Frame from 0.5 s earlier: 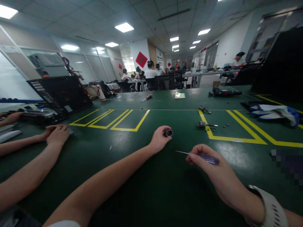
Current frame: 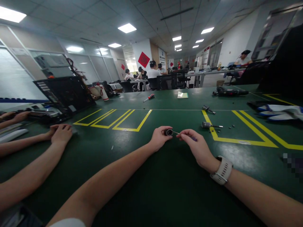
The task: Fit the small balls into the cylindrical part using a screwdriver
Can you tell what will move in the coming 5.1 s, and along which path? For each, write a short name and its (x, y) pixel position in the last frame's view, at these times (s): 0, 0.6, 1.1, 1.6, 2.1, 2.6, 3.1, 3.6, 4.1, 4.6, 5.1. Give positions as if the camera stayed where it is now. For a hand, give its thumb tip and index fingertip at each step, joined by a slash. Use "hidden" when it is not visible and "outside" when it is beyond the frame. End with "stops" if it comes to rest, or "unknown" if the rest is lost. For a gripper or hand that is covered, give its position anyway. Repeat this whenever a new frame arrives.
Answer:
right hand: (180, 134)/(178, 135) (178, 140)/(175, 142) (182, 137)/(179, 139) (185, 135)/(183, 136) (182, 138)/(180, 140) (186, 135)/(184, 136) (183, 136)/(181, 137) (185, 136)/(182, 137) (184, 136)/(183, 138) (184, 137)/(182, 139) (181, 138)/(178, 140)

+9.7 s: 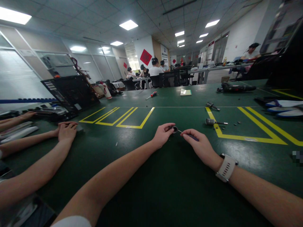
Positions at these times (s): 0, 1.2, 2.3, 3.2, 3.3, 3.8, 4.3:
cylindrical metal housing with shaft: (173, 129) (173, 129) (173, 130) (161, 124) (160, 123) (162, 126) (184, 142)
purple-handled screwdriver: (187, 134) (188, 134) (187, 135) (175, 135) (167, 134) (173, 172) (207, 189)
left hand: (174, 130)/(176, 124) (174, 134)/(176, 125) (173, 135)/(177, 126) (163, 126)/(161, 119) (161, 125)/(159, 119) (164, 128)/(163, 122) (184, 146)/(191, 142)
right hand: (183, 135)/(181, 135) (184, 134)/(182, 135) (186, 135)/(182, 135) (170, 138)/(169, 135) (165, 139)/(162, 136) (174, 184)/(164, 181) (204, 207)/(190, 191)

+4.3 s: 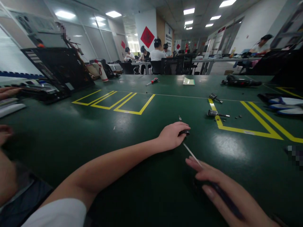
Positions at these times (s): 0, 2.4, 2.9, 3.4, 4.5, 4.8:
cylindrical metal housing with shaft: (185, 131) (192, 156) (192, 162) (192, 162) (189, 156) (189, 156)
purple-handled screwdriver: (208, 175) hidden hidden (230, 211) (250, 194) (249, 196)
left hand: (185, 134)/(192, 131) (196, 166)/(199, 150) (196, 170)/(202, 159) (195, 169)/(201, 160) (191, 161)/(193, 147) (193, 162)/(193, 148)

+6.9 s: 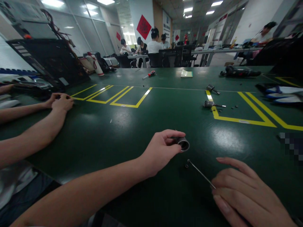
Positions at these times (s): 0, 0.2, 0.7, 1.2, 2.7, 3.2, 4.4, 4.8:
cylindrical metal housing with shaft: (182, 144) (184, 146) (183, 150) (184, 151) (180, 140) (179, 138) (183, 149) (184, 150)
purple-handled screwdriver: (221, 194) (216, 188) (212, 190) (211, 193) (232, 175) (237, 191) (215, 187) (213, 186)
small dark metal ring: (188, 161) (186, 150) hidden hidden hidden hidden hidden hidden
small dark metal ring: (187, 166) (187, 166) (187, 166) (187, 166) (187, 167) (195, 172) hidden hidden
left hand: (185, 149)/(187, 135) (187, 152)/(189, 138) (187, 152)/(191, 145) (186, 152)/(193, 146) (182, 146)/(185, 134) (182, 144)/(181, 132) (185, 148)/(192, 143) (184, 149)/(193, 144)
right hand: (222, 189)/(215, 204) (219, 190)/(206, 193) (214, 192)/(201, 196) (210, 190)/(200, 198) (222, 164)/(221, 183) (218, 180)/(224, 197) (213, 186)/(206, 191) (213, 186)/(201, 187)

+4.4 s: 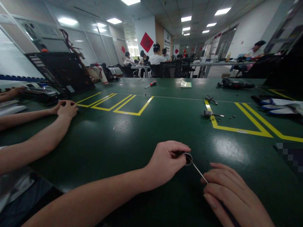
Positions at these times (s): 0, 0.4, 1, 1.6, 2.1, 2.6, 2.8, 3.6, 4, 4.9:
right hand: (214, 193)/(207, 198) (214, 193)/(202, 194) (212, 195)/(203, 201) (217, 195)/(201, 195) (215, 200)/(202, 196) (216, 195)/(205, 193) (214, 194)/(205, 192) (213, 198)/(202, 192) (213, 195)/(205, 197) (214, 198)/(202, 191)

